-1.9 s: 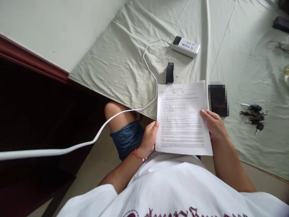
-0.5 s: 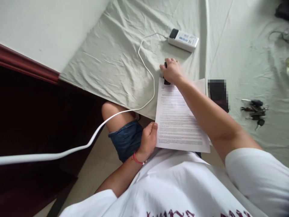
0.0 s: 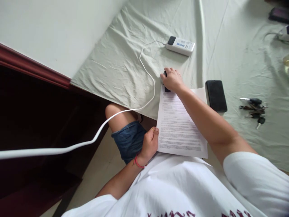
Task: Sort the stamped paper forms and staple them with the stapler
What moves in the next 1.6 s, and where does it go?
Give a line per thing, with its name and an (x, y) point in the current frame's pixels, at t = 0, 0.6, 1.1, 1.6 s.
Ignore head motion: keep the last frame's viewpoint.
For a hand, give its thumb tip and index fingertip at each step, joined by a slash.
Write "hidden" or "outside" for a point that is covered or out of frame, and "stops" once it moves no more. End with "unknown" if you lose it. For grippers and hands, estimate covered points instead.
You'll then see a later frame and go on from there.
stack of printed paper forms: (182, 122) (182, 124) (181, 126) (167, 127)
left hand: (159, 127)/(160, 136) (162, 131)/(162, 131) (169, 138)/(171, 139) (154, 146)/(159, 144)
right hand: (161, 74)/(162, 71) (163, 76)/(162, 71) (162, 73)/(163, 71) (184, 90)/(189, 79)

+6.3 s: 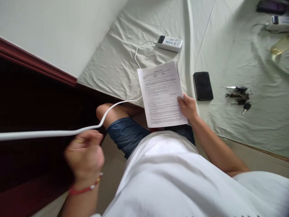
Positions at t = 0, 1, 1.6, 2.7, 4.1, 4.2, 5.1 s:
stack of printed paper forms: (163, 95) (164, 95) (166, 98) (164, 92) (177, 81) (179, 81) (167, 93)
left hand: (99, 130)/(97, 130) (143, 121)/(143, 122) (156, 118)/(157, 116) (147, 107)/(149, 109) stops
right hand: (178, 97)/(177, 100) (179, 97)/(177, 100) (179, 97)/(178, 96) (180, 90)/(182, 91) (199, 81)/(200, 77) (201, 81)/(203, 76) (184, 88)/(185, 93)

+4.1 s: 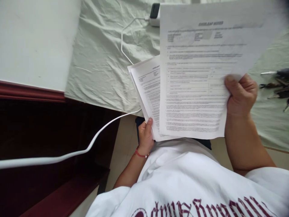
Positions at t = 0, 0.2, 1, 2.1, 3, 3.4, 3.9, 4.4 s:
stack of printed paper forms: (190, 81) (192, 82) (176, 98) (180, 88) (182, 86) (176, 95) stops
left hand: (152, 118)/(155, 118) (153, 118)/(155, 118) (152, 118)/(155, 119) (149, 117)/(155, 118) (149, 119)/(153, 123) (156, 121)/(154, 119) (156, 122)/(154, 119) (151, 121)/(151, 120)
right hand: (227, 80)/(228, 70) (231, 80)/(233, 68) (200, 90)/(202, 95) (211, 83)/(212, 88) unknown

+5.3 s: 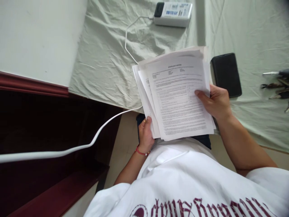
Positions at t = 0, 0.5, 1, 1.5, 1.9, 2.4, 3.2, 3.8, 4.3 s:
stack of printed paper forms: (176, 96) (182, 84) (185, 82) (190, 77) (190, 74) (190, 75) (190, 76) (183, 84) (179, 92)
right hand: (196, 92)/(196, 93) (208, 84)/(211, 90) (211, 83)/(212, 85) (216, 79)/(218, 80) (219, 79)/(222, 79) (220, 78)/(221, 75) (219, 80)/(222, 72) (209, 85)/(210, 78) (200, 89)/(199, 87)

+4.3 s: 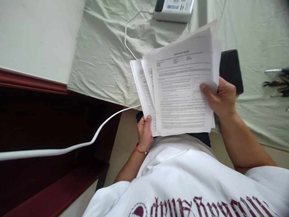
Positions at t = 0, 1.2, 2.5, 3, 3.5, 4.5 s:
stack of printed paper forms: (180, 89) (184, 82) (180, 91) (178, 90) (176, 91) (181, 87)
left hand: (150, 115)/(151, 112) (144, 114)/(148, 111) (154, 116)/(155, 113) (152, 117)/(155, 114) (149, 117)/(153, 114) (150, 115)/(152, 113)
right hand: (202, 86)/(201, 84) (209, 82)/(214, 71) (201, 86)/(202, 79) (199, 85)/(202, 78) (197, 89)/(198, 82) (210, 84)/(211, 76)

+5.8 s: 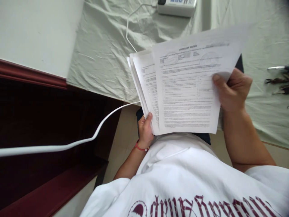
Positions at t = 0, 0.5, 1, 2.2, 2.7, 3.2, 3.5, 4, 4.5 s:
stack of printed paper forms: (181, 87) (175, 92) (176, 95) (175, 97) (179, 91) (191, 55) (196, 79) (191, 35) (191, 41)
left hand: (152, 112)/(153, 109) (153, 112)/(155, 109) (164, 118)/(164, 112) (166, 119)/(165, 115) (163, 121)/(162, 115) (160, 94)/(150, 76) (164, 103)/(153, 83) (164, 98)/(155, 77) (163, 97)/(163, 88)
right hand: (214, 78)/(215, 81) (202, 82)/(204, 88) unknown

